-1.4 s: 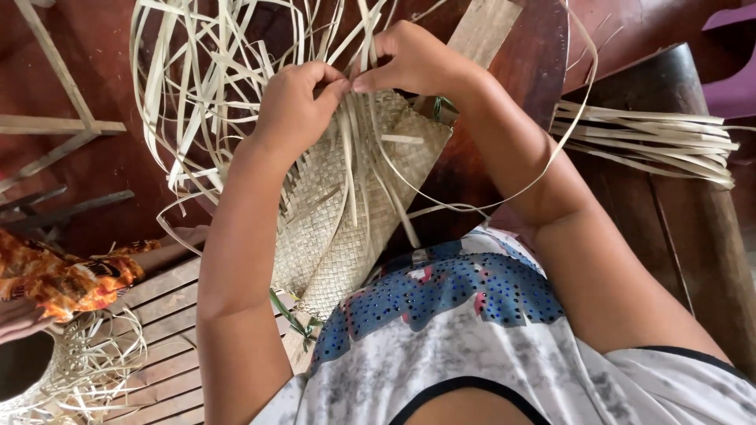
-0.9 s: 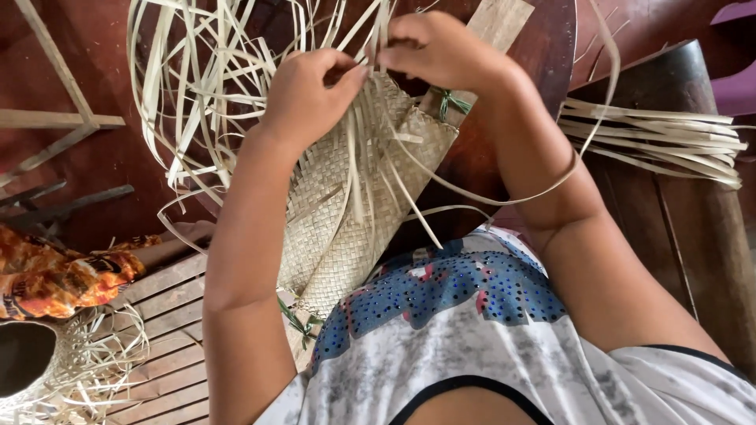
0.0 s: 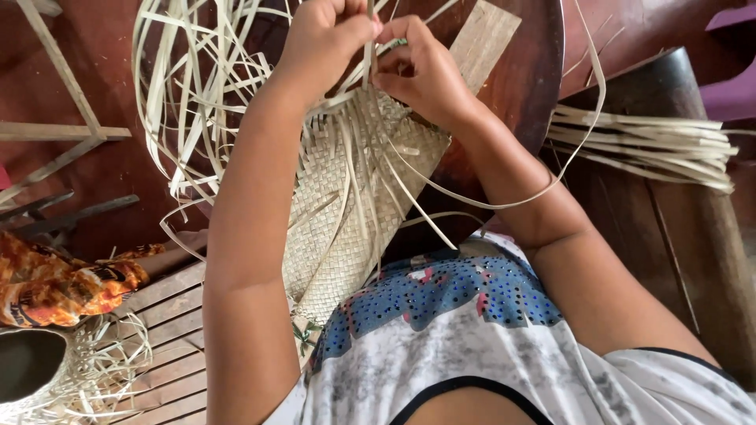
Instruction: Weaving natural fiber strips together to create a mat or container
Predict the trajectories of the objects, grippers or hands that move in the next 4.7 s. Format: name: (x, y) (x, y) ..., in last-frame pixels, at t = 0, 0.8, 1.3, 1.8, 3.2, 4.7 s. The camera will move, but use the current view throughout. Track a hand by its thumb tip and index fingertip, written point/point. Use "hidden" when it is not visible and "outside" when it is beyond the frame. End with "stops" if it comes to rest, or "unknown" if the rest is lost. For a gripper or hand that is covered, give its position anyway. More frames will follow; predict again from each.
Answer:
left hand: (372, 30)/(370, 40) (386, 98)/(383, 81) (368, 86)/(357, 88) (375, 80)/(371, 75) (367, 80)/(359, 95) (369, 87)/(364, 95)
right hand: (376, 80)/(379, 46) (381, 83)/(387, 77) (376, 77)/(373, 70) (377, 80)/(383, 69) (382, 77)/(379, 61) (376, 69)/(381, 67)

